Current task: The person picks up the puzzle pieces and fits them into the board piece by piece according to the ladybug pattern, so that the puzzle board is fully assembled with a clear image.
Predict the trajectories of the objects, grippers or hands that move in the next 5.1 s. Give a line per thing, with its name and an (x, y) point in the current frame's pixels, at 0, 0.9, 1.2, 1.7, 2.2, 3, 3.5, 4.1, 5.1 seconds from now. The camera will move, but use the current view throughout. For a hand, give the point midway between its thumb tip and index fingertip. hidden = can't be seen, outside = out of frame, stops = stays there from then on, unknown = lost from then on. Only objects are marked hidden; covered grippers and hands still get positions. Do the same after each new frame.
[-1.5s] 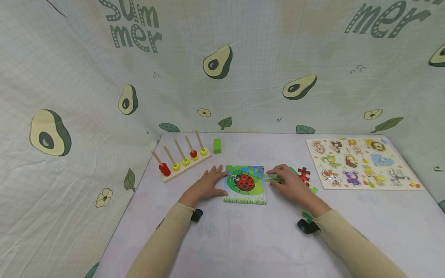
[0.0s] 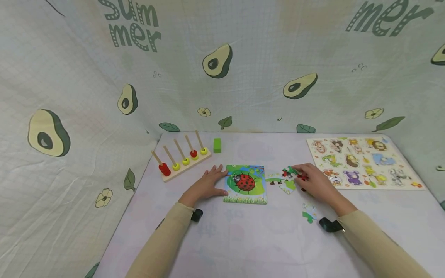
green ladybug-head puzzle piece: (289, 172) (291, 171) (291, 171) (292, 173) (293, 172) (288, 178) (281, 179) (270, 179) (242, 179)
right hand: (297, 174) (292, 171) (292, 173) (297, 172) (296, 171) (291, 175) (285, 177) (276, 178) (248, 180)

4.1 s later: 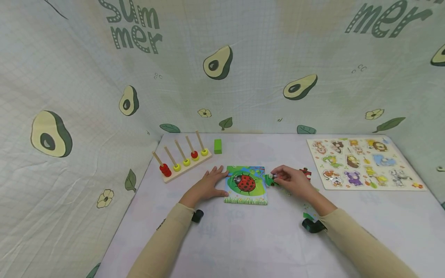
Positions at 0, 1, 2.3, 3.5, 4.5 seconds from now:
green ladybug-head puzzle piece: (270, 180) (243, 179) (236, 182) stops
right hand: (276, 179) (248, 181) (236, 184) (233, 185) (239, 184)

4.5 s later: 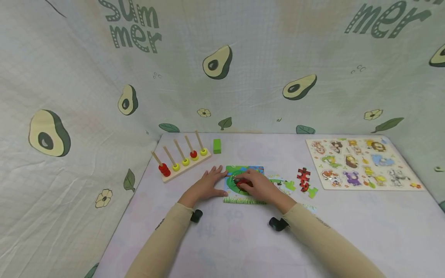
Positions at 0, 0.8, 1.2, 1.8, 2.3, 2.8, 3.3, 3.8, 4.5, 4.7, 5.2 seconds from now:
red spotted puzzle piece: (304, 175) (304, 175) (304, 175) (304, 175) (303, 174) (308, 172) (312, 171) (307, 173) (299, 175) (297, 176) (288, 178)
right hand: (238, 184) (258, 184) (274, 183) (299, 178) (303, 175) (306, 175) (310, 175) (307, 172) (300, 174) (298, 175) (289, 175)

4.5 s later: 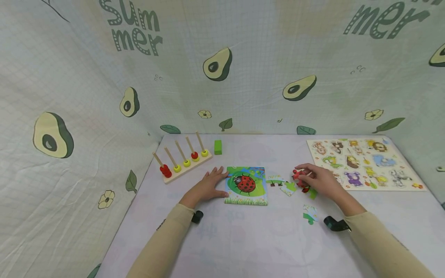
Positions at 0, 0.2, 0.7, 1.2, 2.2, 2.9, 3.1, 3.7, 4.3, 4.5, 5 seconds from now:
red spotted puzzle piece: (299, 175) (297, 177) (289, 178) (278, 179) (257, 179) (247, 180) (246, 180) (247, 182) stops
right hand: (301, 174) (298, 175) (289, 175) (278, 176) (255, 179) (246, 180) (245, 180) (245, 184) stops

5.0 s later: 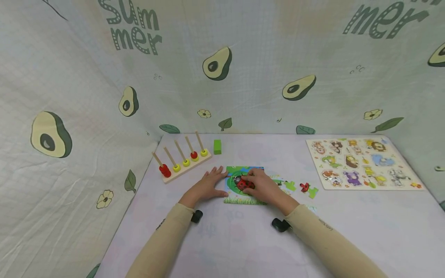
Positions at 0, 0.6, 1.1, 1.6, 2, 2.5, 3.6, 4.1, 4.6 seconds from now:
right hand: (244, 187) (244, 186) (252, 184) (271, 183) (283, 183) (294, 183) (309, 191) stops

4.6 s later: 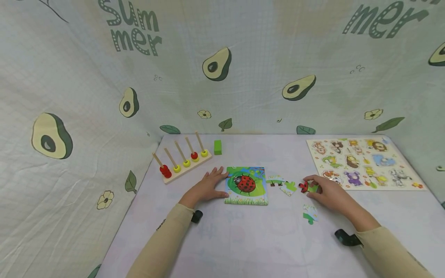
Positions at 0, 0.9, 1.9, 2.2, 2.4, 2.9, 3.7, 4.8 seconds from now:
red and light-green puzzle piece: (308, 186) (304, 183) (278, 184) (270, 183) (265, 184) (258, 184) stops
right hand: (309, 190) (307, 183) (283, 184) (275, 184) (270, 184) (262, 184) (259, 183) (258, 188)

